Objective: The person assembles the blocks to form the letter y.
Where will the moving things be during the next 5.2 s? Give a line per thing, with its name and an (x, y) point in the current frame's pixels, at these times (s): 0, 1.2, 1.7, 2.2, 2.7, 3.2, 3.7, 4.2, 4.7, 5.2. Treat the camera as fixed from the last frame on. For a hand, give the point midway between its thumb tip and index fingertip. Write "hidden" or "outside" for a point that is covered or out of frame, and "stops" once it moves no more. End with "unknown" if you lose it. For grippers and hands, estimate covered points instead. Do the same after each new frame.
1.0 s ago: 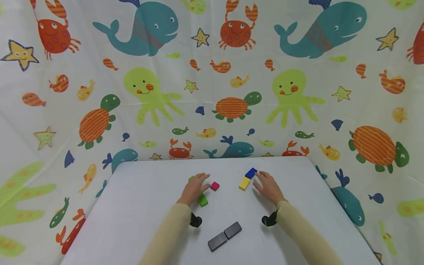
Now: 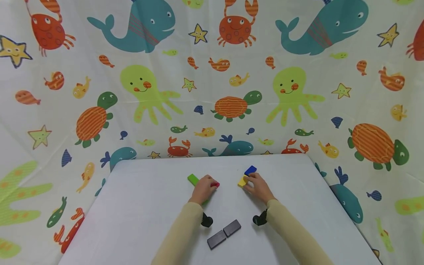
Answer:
small red block: (215, 185) (226, 188) (230, 189) (232, 189) stops
left hand: (213, 187) (224, 190) (228, 191) stops

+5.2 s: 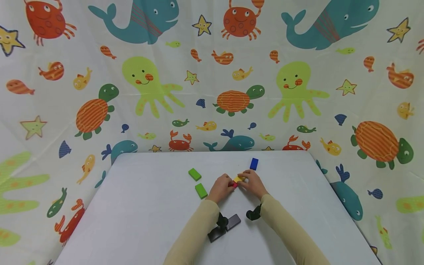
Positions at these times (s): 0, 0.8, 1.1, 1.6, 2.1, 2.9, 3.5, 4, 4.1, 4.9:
right hand: (234, 180) (234, 180) (234, 180) (240, 173) (256, 163) (250, 164) (250, 166) (249, 167) (249, 167) (245, 170)

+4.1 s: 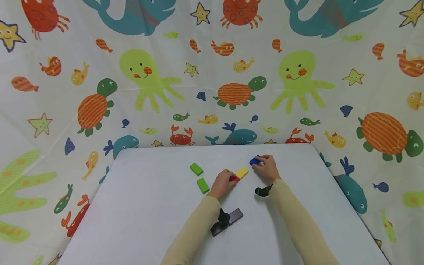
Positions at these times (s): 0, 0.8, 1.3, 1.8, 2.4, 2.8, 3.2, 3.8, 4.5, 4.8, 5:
right hand: (251, 162) (247, 165) (247, 165) (246, 166) (246, 165) (246, 165) (246, 166) (246, 166) (249, 164) (242, 170) (239, 173)

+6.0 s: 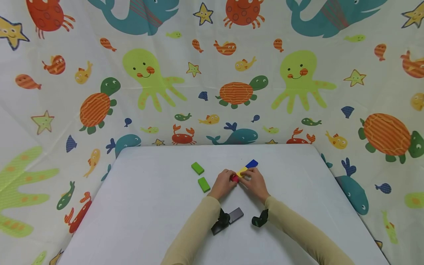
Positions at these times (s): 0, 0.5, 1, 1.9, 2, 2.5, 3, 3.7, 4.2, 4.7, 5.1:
green block: (197, 168) (197, 168) (197, 168) (198, 168) (199, 169) (206, 170) (220, 167) (224, 170) (227, 170) stops
left hand: (233, 180) (233, 180) (227, 173) (194, 168) (196, 169) (204, 170) (217, 167) (222, 173) (223, 172) (225, 173) (226, 174)

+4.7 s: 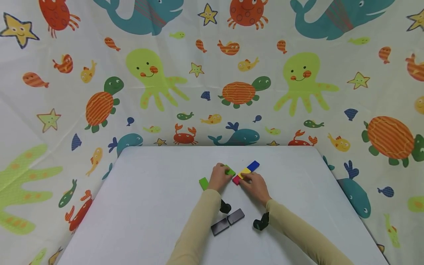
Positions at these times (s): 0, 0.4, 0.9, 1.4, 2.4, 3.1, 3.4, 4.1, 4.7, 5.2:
green block: (203, 183) (203, 183) (203, 183) (203, 183) (203, 183) (204, 185) (205, 186) (209, 171) (209, 167) (211, 166)
left hand: (227, 173) (228, 174) (228, 175) (228, 175) (225, 171) (205, 187) (203, 189) (205, 174) (206, 169) (208, 169)

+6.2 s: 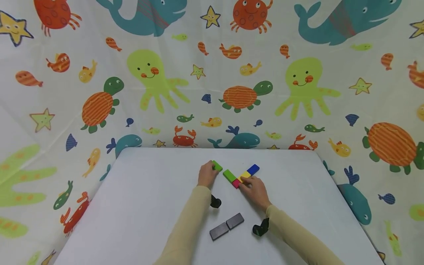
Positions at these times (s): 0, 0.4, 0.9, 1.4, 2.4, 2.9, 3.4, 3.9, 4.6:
left hand: (213, 170) (215, 169) (217, 170) (217, 171) (217, 170) (217, 169) (215, 168) (215, 168) (220, 178)

